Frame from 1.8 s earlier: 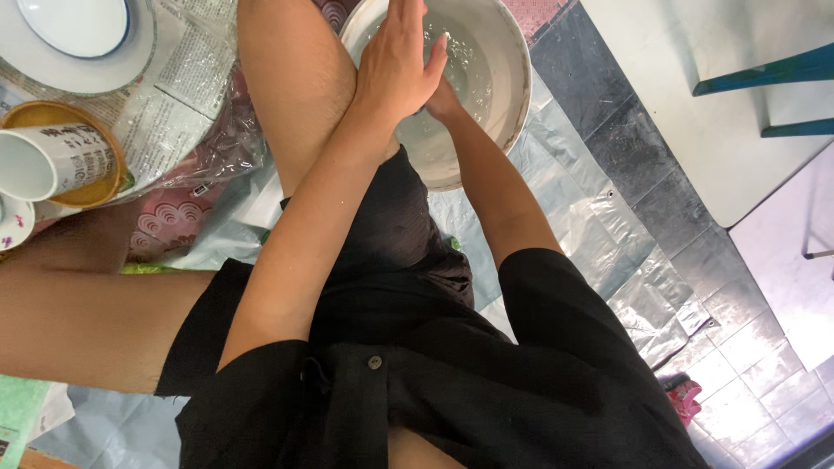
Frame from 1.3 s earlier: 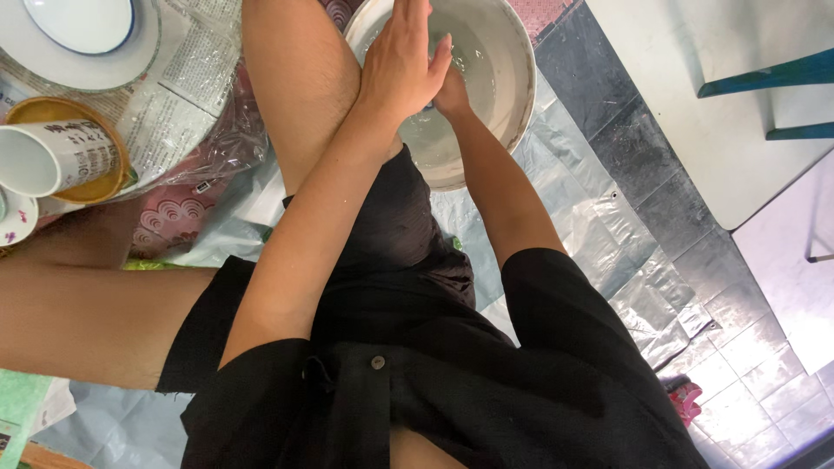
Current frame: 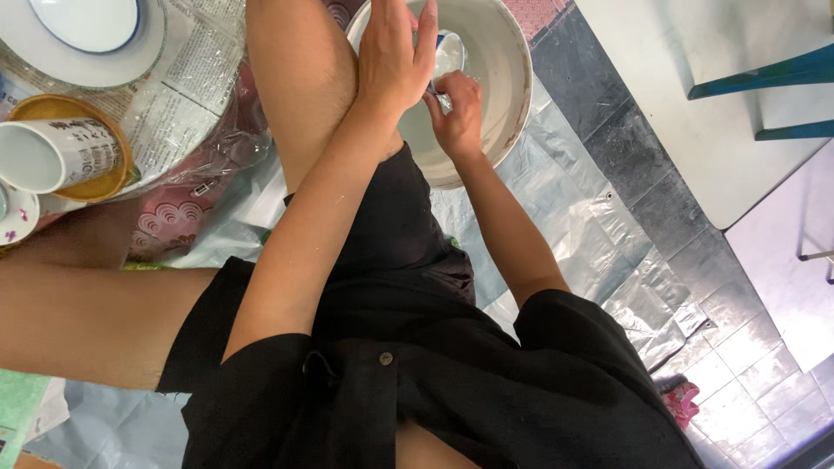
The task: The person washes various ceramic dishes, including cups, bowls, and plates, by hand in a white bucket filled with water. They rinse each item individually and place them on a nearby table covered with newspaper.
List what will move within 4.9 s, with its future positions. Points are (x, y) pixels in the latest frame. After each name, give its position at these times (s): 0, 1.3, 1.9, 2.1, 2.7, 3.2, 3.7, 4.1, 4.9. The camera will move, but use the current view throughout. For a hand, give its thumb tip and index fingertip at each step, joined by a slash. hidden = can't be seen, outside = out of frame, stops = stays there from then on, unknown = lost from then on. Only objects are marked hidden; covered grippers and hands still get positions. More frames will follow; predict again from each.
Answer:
blue and white patterned cup: (446, 57) hidden (448, 44) (472, 65) (471, 71) (461, 69) (448, 68) (453, 68) (425, 53)
left hand: (433, 8)/outside (426, 34)/(421, 6) (445, 51)/outside (448, 106)/(472, 10) (453, 113)/(475, 37) (449, 108)/(459, 36) (418, 84)/(450, 36) (447, 60)/(451, 46) (439, 95)/outside
right hand: (424, 93)/(435, 91) (416, 77)/(423, 72) (438, 91)/(441, 74) (460, 107)/(465, 93) (445, 112)/(449, 71) (446, 106)/(439, 72) (481, 101)/(480, 72) (456, 102)/(471, 59) (446, 88)/(470, 23)

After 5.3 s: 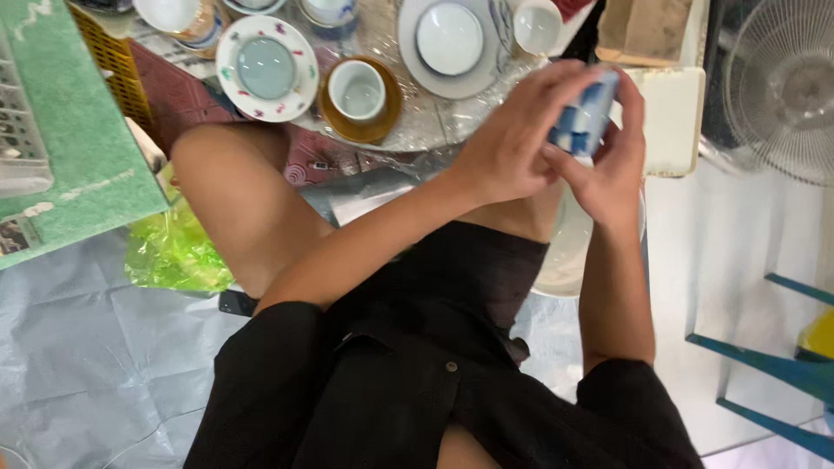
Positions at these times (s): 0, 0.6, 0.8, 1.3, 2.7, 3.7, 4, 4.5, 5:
blue and white patterned cup: (582, 112) outside outside outside hidden hidden hidden hidden hidden
small white bowl with blue rim: (450, 38) (450, 38) (450, 38) (450, 38) (483, 48) (572, 231) (560, 227) (584, 232) (584, 227)
left hand: (568, 164)/(588, 81) (444, 162)/(419, 141) (441, 157)/(411, 135) (437, 151)/(401, 119) (446, 159)/(431, 129) (664, 236)/(693, 225) (632, 225)/(646, 218) (621, 226)/(633, 217) (619, 225)/(630, 215)
right hand: (546, 151)/(612, 77) outside outside outside (499, 36)/(510, 24) (604, 226)/(601, 221) (584, 218)/(582, 220) (582, 219)/(582, 211) (571, 219)/(572, 212)

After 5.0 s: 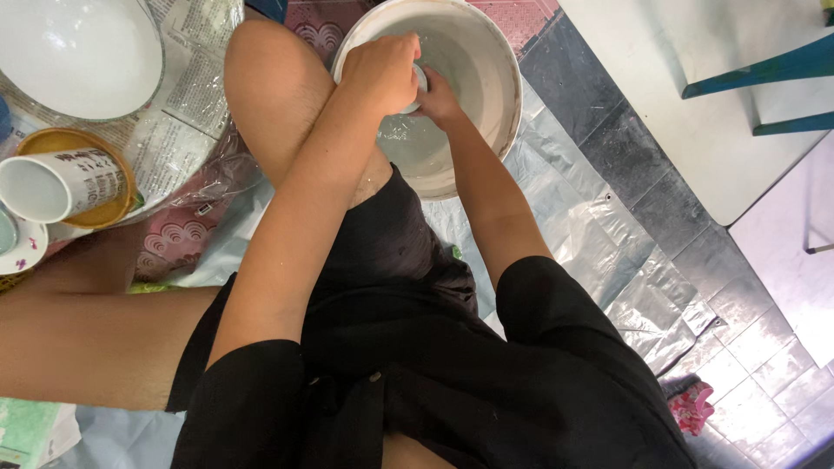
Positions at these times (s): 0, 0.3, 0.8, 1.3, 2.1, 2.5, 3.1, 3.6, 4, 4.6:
small white bowl with blue rim: (414, 89) (421, 85) (419, 87) (421, 77) (421, 80) (417, 85) (422, 77) (426, 69) (448, 86) (422, 105)
left hand: (407, 74)/(411, 52) (409, 76)/(410, 53) (408, 75)/(410, 52) (408, 74)/(410, 53) (407, 77)/(410, 53) (408, 77)/(410, 55) (409, 78)/(409, 54) (402, 59)/(402, 29) (403, 49)/(401, 14) (411, 52)/(407, 19)
right hand: (411, 84)/(413, 74) (418, 76)/(429, 76) (415, 84)/(426, 74) (409, 84)/(416, 68) (411, 83)/(416, 71) (405, 89)/(411, 77) (408, 87)/(420, 71) (430, 76)/(421, 56) (448, 94)/(451, 74) (425, 105)/(429, 91)

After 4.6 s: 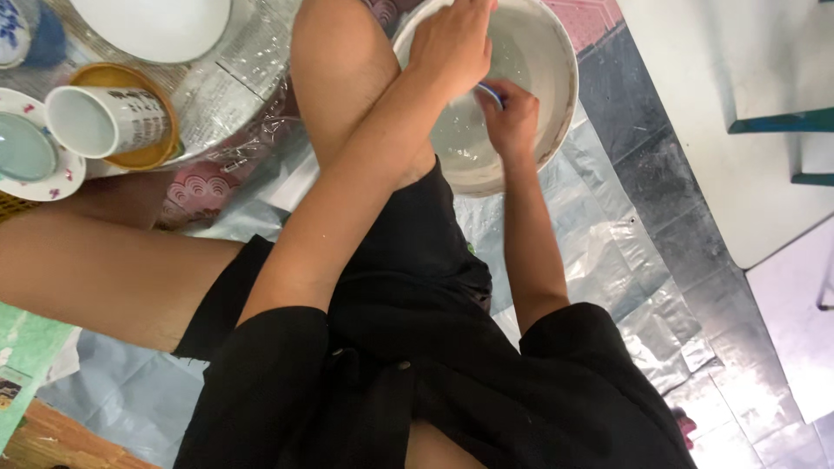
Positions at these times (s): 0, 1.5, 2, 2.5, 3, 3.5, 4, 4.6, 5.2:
small white bowl with blue rim: (480, 96) outside outside outside outside stops
large white bowl with blue wave pattern: (154, 18) (154, 18) (154, 18) (154, 18) (154, 18) outside (123, 20) (100, 114) (404, 82)
left hand: (482, 40)/(486, 5) (246, 174)/(233, 145) (69, 229)/(24, 204) (78, 221)/(20, 200) (105, 215)/(52, 193) (127, 207)/(83, 181) (157, 194)/(123, 168) (108, 222)/(106, 145) (327, 150)/(300, 49)
right hand: (482, 98)/(489, 84) outside outside outside (1, 43)/outside (178, 95)/(125, 60) (149, 86)/(135, 73) (185, 206)/(115, 202) (417, 117)/(424, 85)

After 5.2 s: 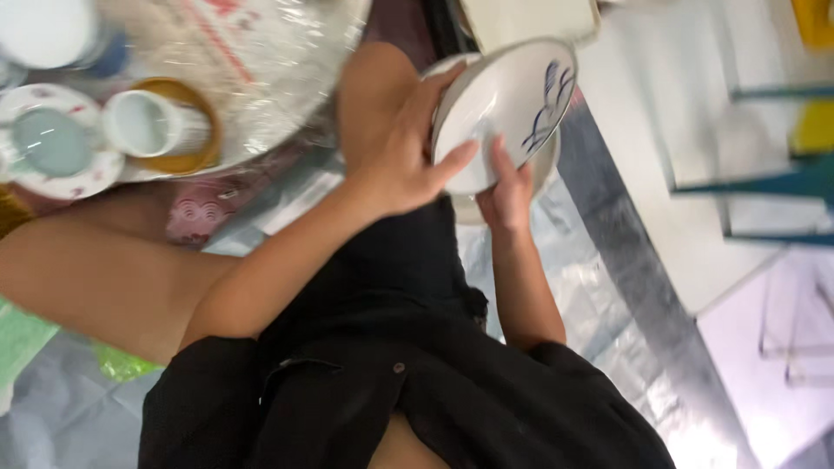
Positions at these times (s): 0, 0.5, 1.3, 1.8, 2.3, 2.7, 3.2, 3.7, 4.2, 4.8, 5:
large white bowl with blue wave pattern: (503, 115) (526, 133) (477, 146) (509, 126) (512, 129) (517, 128) (543, 100) (491, 138) (511, 134) (520, 135) (541, 118)
right hand: (499, 145)/(504, 122) (552, 146)/(557, 117) (507, 147)/(506, 141) (528, 132)/(524, 131) (538, 132)/(541, 136) (547, 130)/(550, 128) (575, 126)/(582, 93) (512, 140)/(513, 136) (535, 140)/(528, 147) (539, 143)/(539, 143) (556, 143)/(568, 123)

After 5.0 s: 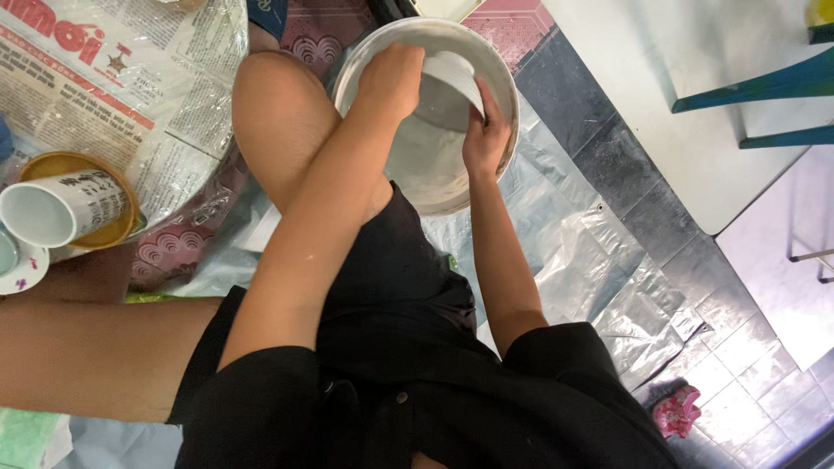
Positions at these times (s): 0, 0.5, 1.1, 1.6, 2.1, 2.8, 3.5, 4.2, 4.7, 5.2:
large white bowl with blue wave pattern: (447, 89) (450, 97) (444, 97) (417, 62) (43, 47) (51, 109) (26, 137) stops
tan cup with white interior: outside outside outside outside outside outside outside (199, 19) (325, 6) (392, 119)
left hand: (399, 86)/(409, 73) (398, 89)/(431, 41) (404, 84)/(429, 51) (326, 180)/(316, 153) (185, 270)/(171, 258) (226, 273)/(222, 265) (237, 262)/(234, 252) (260, 245)/(252, 236) (252, 243)/(253, 228) (226, 254)/(250, 228)
right hand: (475, 110)/(480, 84) (491, 122)/(490, 83) (477, 122)/(471, 89) (475, 50)/(477, 45) outside (143, 83)/(140, 67) (139, 42)/(113, 1) (205, 29)/(211, 3) (353, 20)/outside (381, 141)/(391, 101)

